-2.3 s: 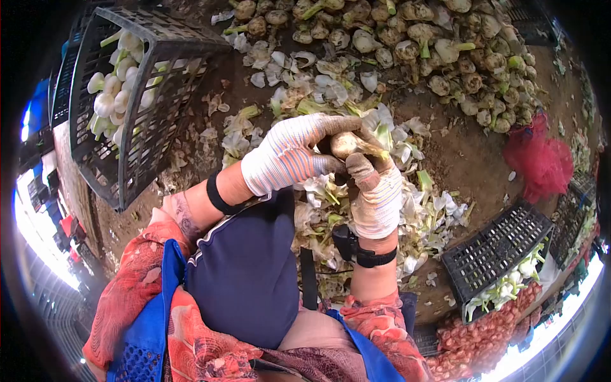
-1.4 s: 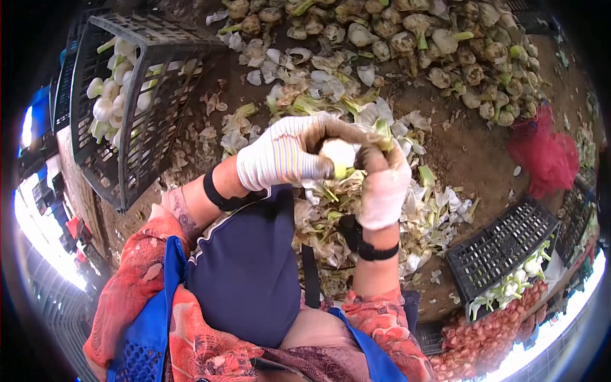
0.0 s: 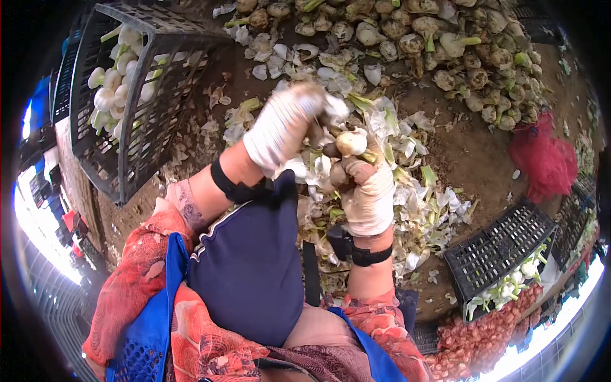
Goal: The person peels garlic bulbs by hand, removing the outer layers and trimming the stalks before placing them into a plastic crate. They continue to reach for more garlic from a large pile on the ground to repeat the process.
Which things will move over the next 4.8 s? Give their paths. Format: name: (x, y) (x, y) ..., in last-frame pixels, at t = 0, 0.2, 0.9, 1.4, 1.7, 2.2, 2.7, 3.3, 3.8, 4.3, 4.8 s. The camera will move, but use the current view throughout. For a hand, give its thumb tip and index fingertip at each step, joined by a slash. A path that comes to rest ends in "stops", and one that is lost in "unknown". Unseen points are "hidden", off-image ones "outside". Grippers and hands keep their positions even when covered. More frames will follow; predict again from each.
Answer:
garlic bulb with short stalk: (351, 142) (357, 136) (352, 142) (523, 267) hidden hidden hidden hidden hidden hidden hidden
garlic bulb with long green stalk: hidden hidden hidden hidden hidden (378, 134) (359, 141) (352, 139) (345, 133) (345, 139) (353, 139)
left hand: (327, 96)/(332, 108) (332, 133)/(331, 131) (351, 165)/(356, 134) (332, 95)/(334, 106) (346, 128)/(354, 117) (384, 164)/(394, 105) (358, 169)/(376, 113) (367, 162)/(372, 116) (355, 155)/(364, 111) (354, 171)/(366, 117) (330, 142)/(340, 125)
right hand: (352, 155)/(344, 136) (345, 161)/(364, 120) (342, 171)/(376, 126) (518, 268)/(523, 259) (470, 115)/(485, 106) (410, 137)/(407, 118) (377, 146)/(375, 130) (368, 146)/(364, 130) (368, 142)/(369, 130) (370, 150)/(390, 121) (353, 155)/(367, 124)

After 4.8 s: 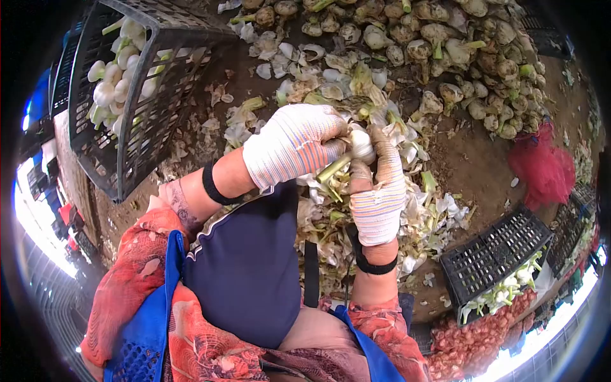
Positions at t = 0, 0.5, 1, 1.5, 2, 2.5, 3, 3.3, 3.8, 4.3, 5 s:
garlic bulb with long green stalk: (359, 145) (349, 143) (359, 146) (352, 153) (337, 151) (346, 149) (341, 152) (323, 154) (321, 162) (213, 111) hidden
garlic bulb with short stalk: (431, 102) (431, 102) (431, 102) (431, 102) (431, 102) (431, 102) (431, 102) (431, 102) (431, 102) (431, 102) (351, 131)
left hand: (336, 148)/(347, 130) (333, 115)/(338, 117) (305, 80)/(307, 74) (317, 107)/(319, 104) (322, 128)/(324, 126) (323, 165)/(344, 142) (323, 146)/(332, 127) (327, 176)/(340, 145) (318, 183)/(339, 156) (223, 160)/(260, 89) (356, 163)/(361, 96)
right hand: (358, 162)/(373, 131) (338, 158)/(352, 125) (357, 170)/(362, 128) (361, 176)/(353, 135) (349, 167)/(330, 155) (353, 163)/(339, 161) (357, 166)/(330, 157) (331, 178)/(343, 149) (329, 182)/(332, 162) (395, 150)/(401, 132) (366, 131)/(361, 107)

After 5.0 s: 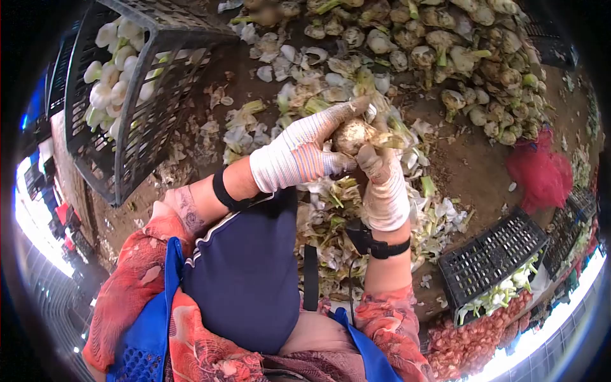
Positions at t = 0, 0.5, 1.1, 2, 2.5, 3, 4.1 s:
garlic bulb with short stalk: (353, 137) (345, 156) (338, 146) (350, 163) (335, 151) (342, 154) hidden
left hand: (362, 174)/(366, 105) (340, 185)/(365, 125) (347, 159)/(350, 126) (327, 170)/(344, 146) (321, 120)/(321, 125) (319, 144)/(337, 115) (309, 108)/(308, 118)
right hand: (372, 143)/(366, 116) (358, 162)/(358, 134) (360, 161)/(361, 146) (346, 181)/(364, 147) (341, 172)/(350, 137) (346, 182)/(334, 147) (419, 81)/(443, 78)

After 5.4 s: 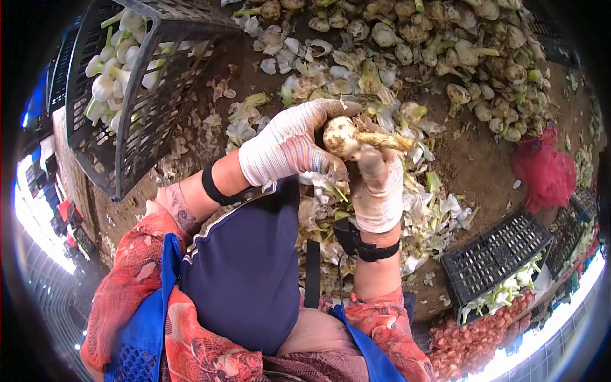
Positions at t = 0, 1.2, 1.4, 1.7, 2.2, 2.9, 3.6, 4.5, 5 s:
garlic bulb with long green stalk: (342, 137) (341, 167) (340, 147) (349, 142) (346, 147) (338, 144) (334, 141) hidden hidden
small garlic bulb with green stalk: (411, 113) (411, 113) (411, 113) (411, 113) (411, 113) (411, 113) (411, 113) (380, 125) (355, 135)
left hand: (343, 179)/(354, 111) (341, 201)/(365, 132) (347, 188)/(361, 123) (330, 162)/(348, 120) (323, 132)/(332, 124) (307, 116)/(321, 91) (325, 144)/(319, 130) (320, 122)/(324, 101) (353, 162)/(370, 103)
right hand: (357, 148)/(351, 131) (357, 148)/(354, 136) (350, 157)/(359, 129) (353, 159)/(363, 126) (346, 161)/(361, 129) (333, 164)/(331, 141) (317, 172)/(342, 126) (413, 114)/(428, 107) (375, 136)/(372, 116)

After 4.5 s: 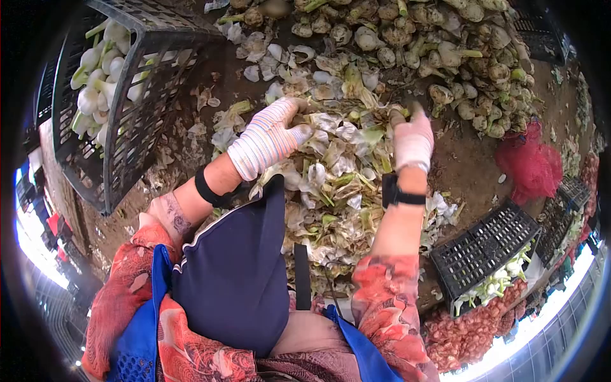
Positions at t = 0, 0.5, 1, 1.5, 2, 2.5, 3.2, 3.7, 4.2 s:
small garlic bulb with green stalk: (363, 132) (340, 144) (318, 149) (322, 136) (332, 158) (335, 155) (326, 144) (334, 143) (327, 159)
left hand: (304, 130)/(308, 108) (338, 169)/(354, 111) (321, 173)/(333, 131) (336, 163)/(338, 116) (333, 183)/(348, 139) (317, 164)/(331, 136) (295, 97)/(307, 98) (311, 144)/(312, 142) (313, 164)/(323, 140)
right hand: (396, 116)/(411, 109) (360, 144)/(356, 123) (341, 158)/(337, 141) (346, 153)/(350, 142) (347, 165)/(364, 126) (337, 165)/(350, 131) (315, 158)/(324, 130) (326, 165)/(326, 140) (338, 182)/(324, 177)

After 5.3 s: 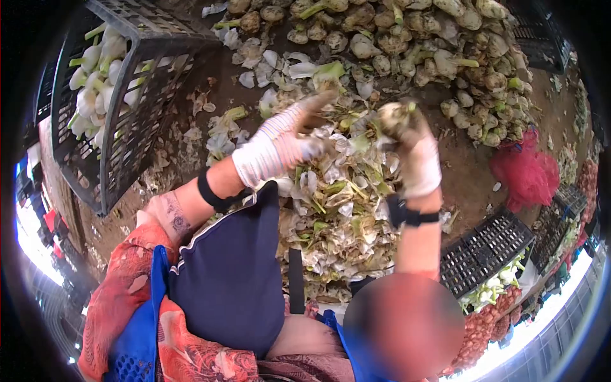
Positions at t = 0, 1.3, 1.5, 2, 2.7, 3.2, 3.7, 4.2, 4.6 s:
large garlic bulb with green stalk: (396, 118) (314, 149) (319, 172) (331, 159) (320, 158) (314, 157) (309, 151) (304, 158) (301, 163)
left hand: (331, 146)/(334, 98) (328, 173)/(328, 123) (318, 192)/(340, 139) (318, 183)/(332, 136) (294, 138)/(306, 131) (299, 155)/(306, 143) (311, 177)/(320, 130) (313, 183)/(327, 125) (312, 188)/(327, 129)
right hand: (394, 122)/(397, 100) (343, 162)/(344, 148) (346, 154)/(346, 142) (341, 174)/(352, 140) (328, 176)/(345, 139) (322, 177)/(332, 145) (323, 168)/(334, 147) (331, 164)/(332, 148) (338, 157)/(336, 149)

